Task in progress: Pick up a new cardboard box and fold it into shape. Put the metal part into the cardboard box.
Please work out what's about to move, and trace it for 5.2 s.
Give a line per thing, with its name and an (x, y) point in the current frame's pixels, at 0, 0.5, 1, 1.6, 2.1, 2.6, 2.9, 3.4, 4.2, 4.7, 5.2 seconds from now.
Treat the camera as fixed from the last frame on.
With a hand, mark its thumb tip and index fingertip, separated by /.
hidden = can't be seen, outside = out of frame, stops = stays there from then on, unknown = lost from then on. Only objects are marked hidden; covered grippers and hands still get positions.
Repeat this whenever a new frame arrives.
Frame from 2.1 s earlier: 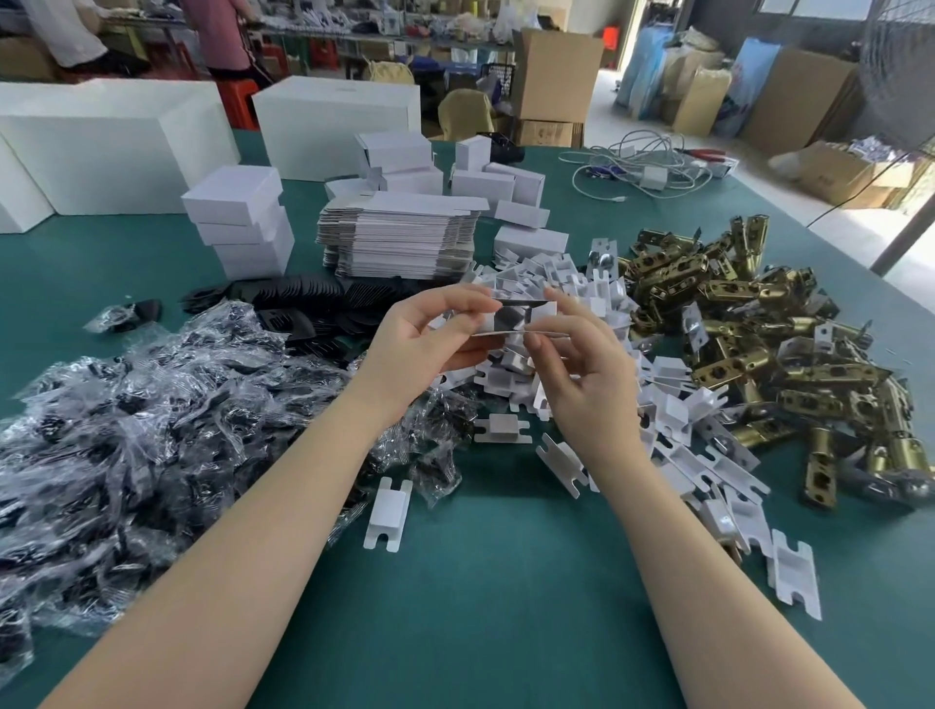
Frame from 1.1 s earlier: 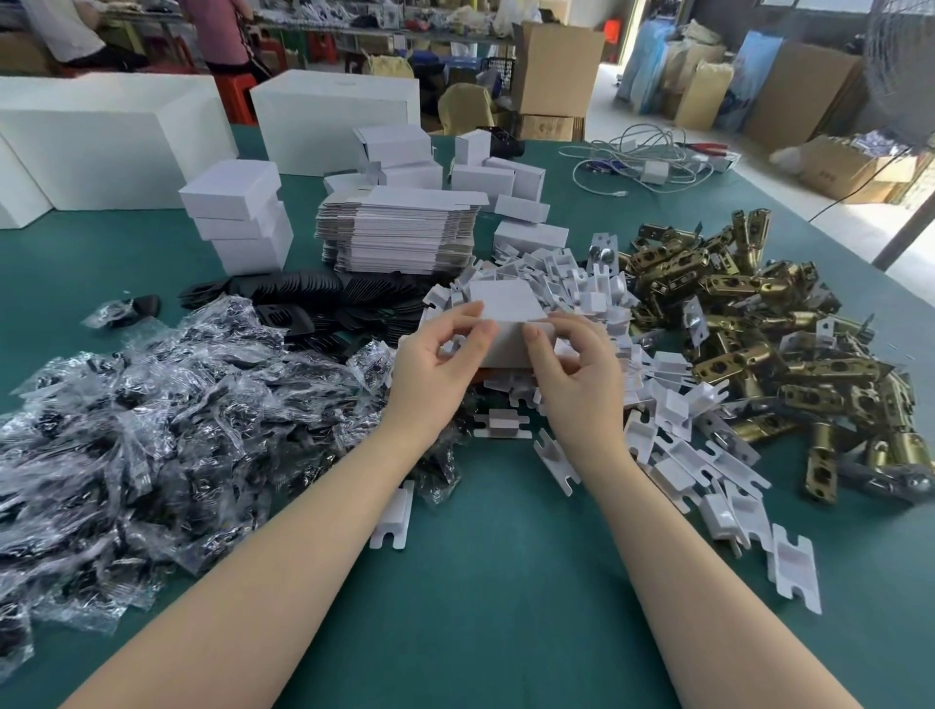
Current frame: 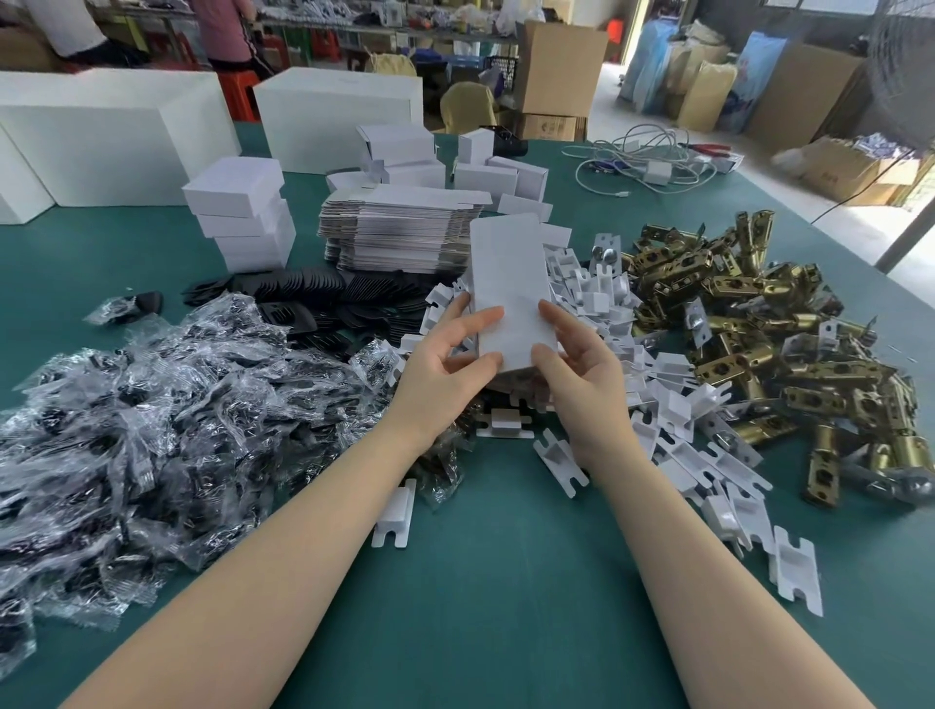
small white cardboard box: (511, 297) (508, 294) (505, 295) (497, 296) (495, 300) (499, 299) (498, 299) (504, 295) (517, 313) (494, 324) (458, 322)
left hand: (502, 360)/(512, 311) (498, 365)/(502, 308) (496, 358)/(500, 304) (502, 347)/(498, 307) (505, 351)/(498, 310) (516, 360)/(505, 312) (509, 336)/(500, 311) (504, 310)/(505, 303) (504, 340)/(486, 307) (511, 372)/(470, 330) (511, 360)/(424, 258)
right hand: (535, 348)/(541, 302) (533, 359)/(538, 302) (534, 354)/(538, 302) (539, 338)/(538, 307) (536, 343)/(531, 315) (542, 332)/(536, 314) (524, 340)/(535, 305) (529, 332)/(540, 299) (601, 345)/(599, 320) (731, 383)/(690, 359) (731, 336)/(740, 304)

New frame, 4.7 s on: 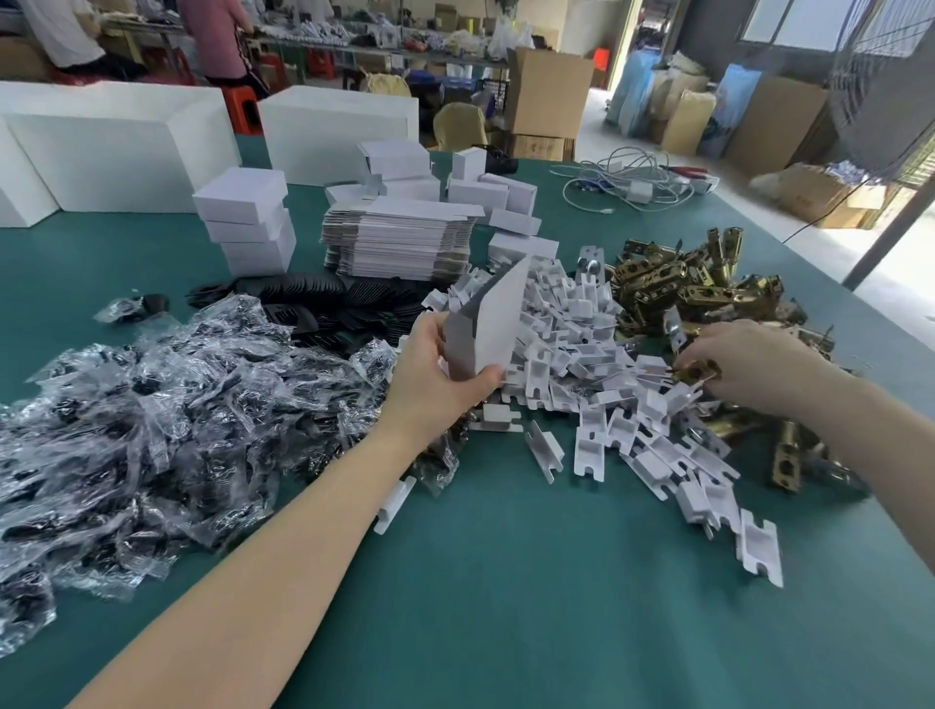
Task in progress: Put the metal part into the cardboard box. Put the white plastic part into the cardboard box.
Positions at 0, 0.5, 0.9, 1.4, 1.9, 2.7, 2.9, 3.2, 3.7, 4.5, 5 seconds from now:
small white cardboard box: (486, 325) (453, 321) (469, 322) (479, 311) (494, 315) (484, 314) (489, 319) (493, 314) stops
brass door latch: hidden hidden (724, 320) (746, 323) (528, 183) (483, 269) hidden hidden hidden hidden hidden
left hand: (501, 369)/(465, 329) (502, 357)/(424, 262) (516, 372)/(443, 298) (490, 351)/(459, 295) (488, 354)/(467, 294) (491, 354)/(466, 307) (494, 358)/(471, 312) (493, 360)/(474, 313) stops
right hand: (704, 384)/(667, 362) (703, 340)/(711, 311) (718, 321)/(730, 309) (759, 275)/(759, 264) (575, 146)/(559, 97) (483, 259)/(474, 240) (483, 267)/(479, 261) (564, 210)/(548, 175) (556, 366)/(562, 351) (539, 370)/(536, 344) (531, 365)/(527, 361)

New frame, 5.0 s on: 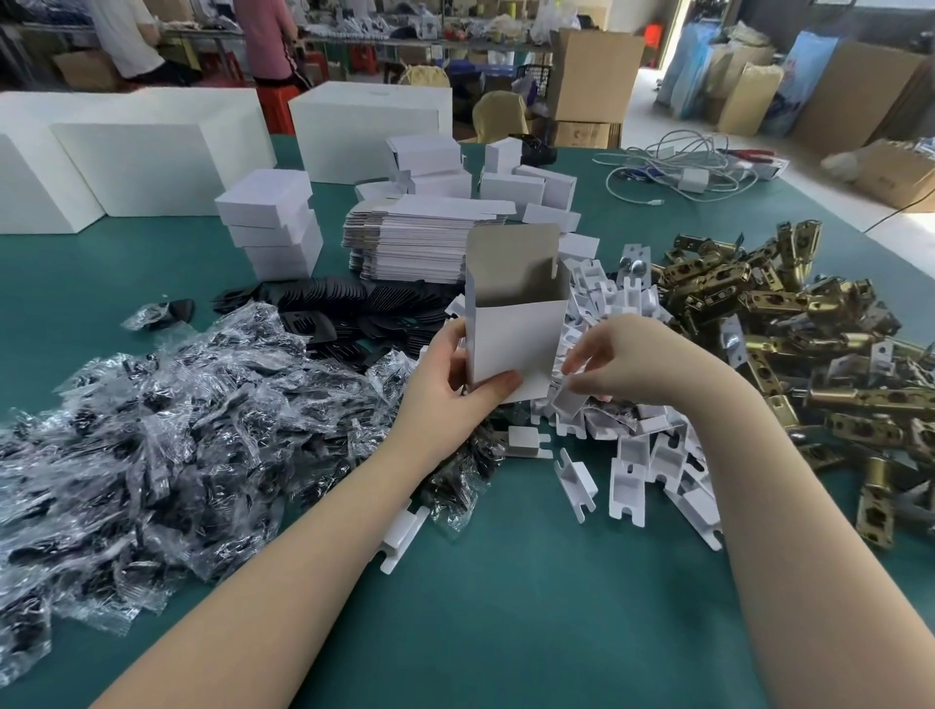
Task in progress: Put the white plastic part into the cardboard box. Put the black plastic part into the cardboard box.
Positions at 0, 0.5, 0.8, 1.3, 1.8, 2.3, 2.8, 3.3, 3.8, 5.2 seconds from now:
small white cardboard box: (516, 325) (518, 323) (522, 328) (517, 328) (516, 309) (542, 318) (546, 320) (546, 321) (545, 323) (533, 337)
white plastic part: (571, 392) (596, 227) (542, 270) hidden hidden hidden hidden hidden hidden hidden
black plastic part: hidden hidden hidden hidden hidden hidden hidden hidden (340, 315) (570, 301)
left hand: (523, 376)/(499, 320) (523, 376)/(502, 322) (524, 379)/(500, 325) (520, 377)/(493, 320) (517, 370)/(494, 312) (453, 312)/(455, 231) (330, 327)/(343, 312) (341, 327)/(343, 312) (331, 301)/(324, 309) (558, 298)/(582, 296)
right hand: (562, 383)/(557, 379) (625, 212)/(621, 188) (560, 233)/(539, 218) (538, 214)/(548, 181) (518, 368)/(529, 333) (521, 375)/(518, 341) (525, 378)/(521, 347) (527, 378)/(523, 349) (526, 378)/(522, 349) (519, 386)/(512, 347)

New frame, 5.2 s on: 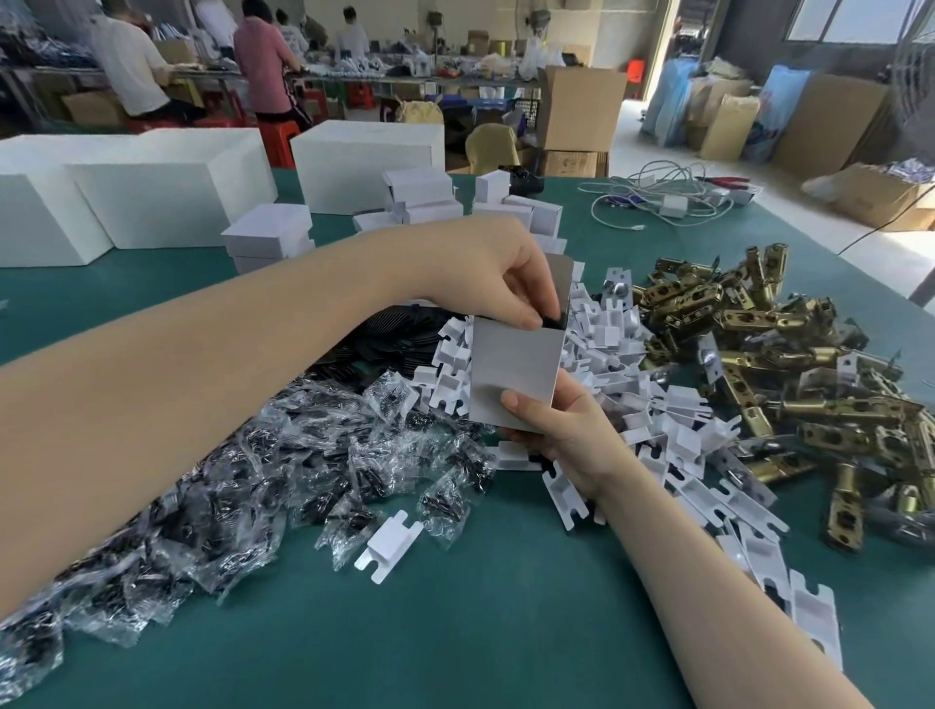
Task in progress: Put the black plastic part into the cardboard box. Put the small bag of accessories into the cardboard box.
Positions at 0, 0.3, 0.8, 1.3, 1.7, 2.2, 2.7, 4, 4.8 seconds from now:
small clear bag of accessories: hidden hidden hidden hidden hidden (258, 340) (494, 227) hidden hidden
left hand: (540, 319)/(561, 316) (540, 322)/(555, 334) (532, 318)/(530, 336) (520, 218)/(513, 233) (283, 330)/(277, 322) (268, 336)/(254, 315) (502, 227)/(503, 207) (504, 359)/(489, 312) (510, 376)/(502, 305)
right hand: (506, 401)/(501, 365) (507, 403)/(501, 363) (506, 405)/(497, 367) (508, 402)/(503, 364) (509, 403)/(503, 368) (509, 401)/(504, 368) (507, 401)/(502, 365) (509, 391)/(509, 360) (562, 349)/(575, 316)

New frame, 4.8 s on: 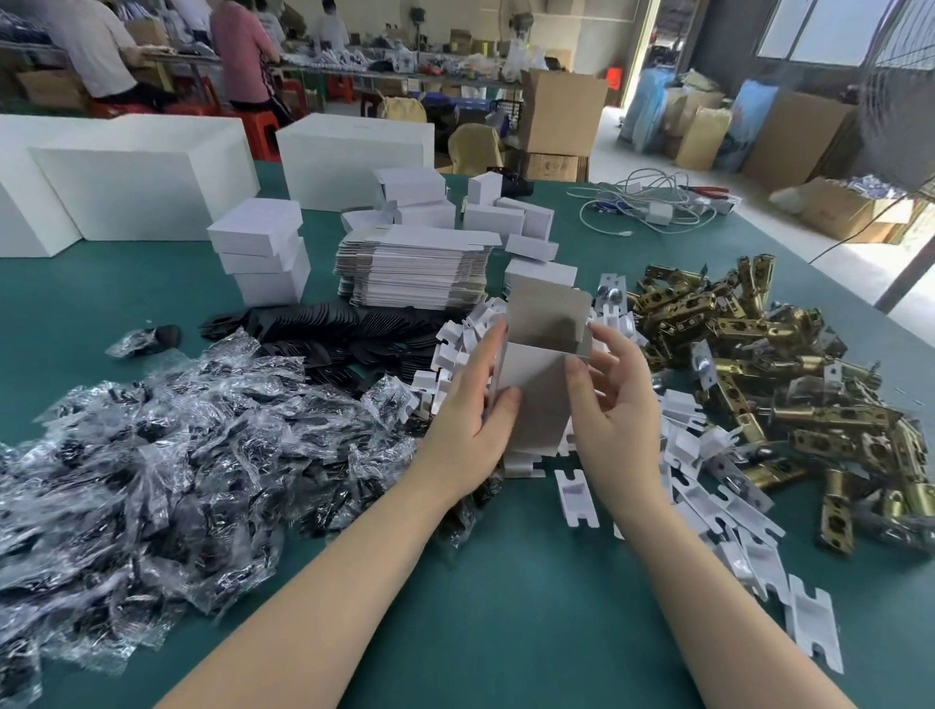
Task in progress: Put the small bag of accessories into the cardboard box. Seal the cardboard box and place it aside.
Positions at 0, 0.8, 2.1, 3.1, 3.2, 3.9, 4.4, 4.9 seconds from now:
small white cardboard box: (538, 376) (512, 358) (516, 367) (515, 375) stops
left hand: (516, 383)/(511, 311) (492, 373)/(479, 306) (493, 327)/(494, 296) (504, 346)/(513, 325) (504, 346)/(513, 325) (506, 337)/(511, 323) (493, 340)/(504, 326) (491, 334)/(499, 319)
right hand: (570, 356)/(585, 325) (541, 335)/(536, 304) (550, 323)/(548, 301) (527, 352)/(533, 323) (526, 349)/(533, 320) (531, 338)/(543, 327) (536, 346)/(541, 329) (542, 339)/(550, 324)

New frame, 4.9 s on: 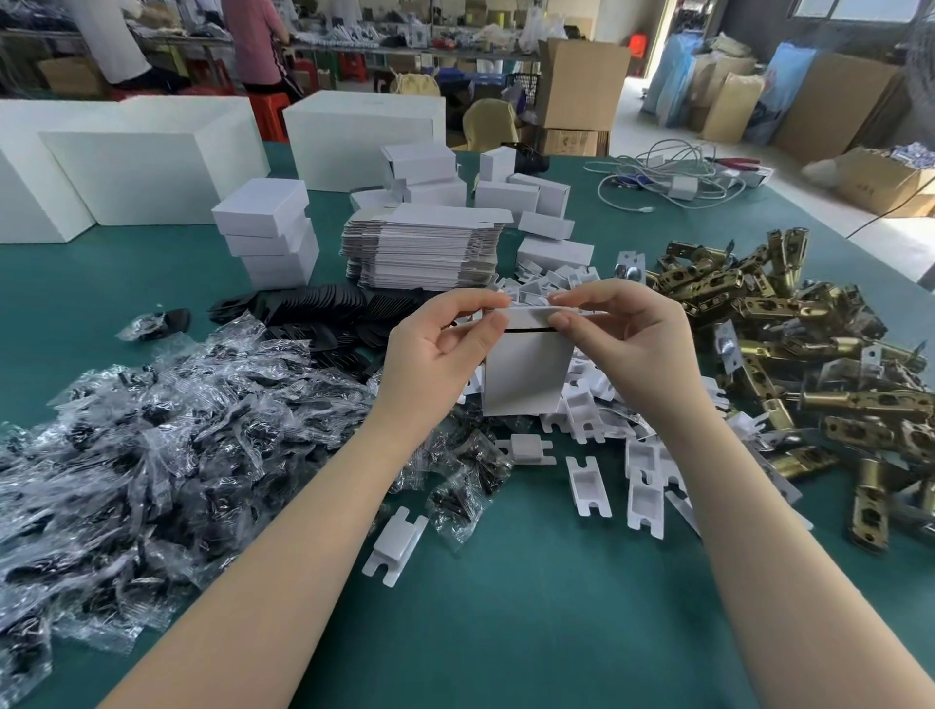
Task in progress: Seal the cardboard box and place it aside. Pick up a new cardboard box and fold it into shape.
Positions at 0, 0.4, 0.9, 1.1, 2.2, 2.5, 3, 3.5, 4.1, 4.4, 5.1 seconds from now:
small white cardboard box: (526, 361) (526, 363) (525, 365) (525, 364) (523, 363) (506, 361) (501, 320) (272, 135) (246, 178) stops
left hand: (499, 315)/(507, 300) (500, 321)/(505, 309) (493, 330)/(503, 311) (488, 330)/(503, 311) (511, 339)/(523, 323) (501, 353)/(516, 290) (466, 294)/(472, 301) (241, 128)/(260, 156) (225, 157)/(230, 188) (208, 182)/(224, 192) (529, 376)/(536, 346)
right hand: (553, 320)/(561, 304) (553, 319)/(558, 308) (554, 330)/(559, 320) (557, 329)/(562, 319) (535, 345)/(534, 317) (517, 402)/(515, 349) (539, 344)/(558, 307) (533, 373)/(534, 335) (521, 385)/(520, 351) (519, 384)/(516, 355) (546, 370)/(530, 341)

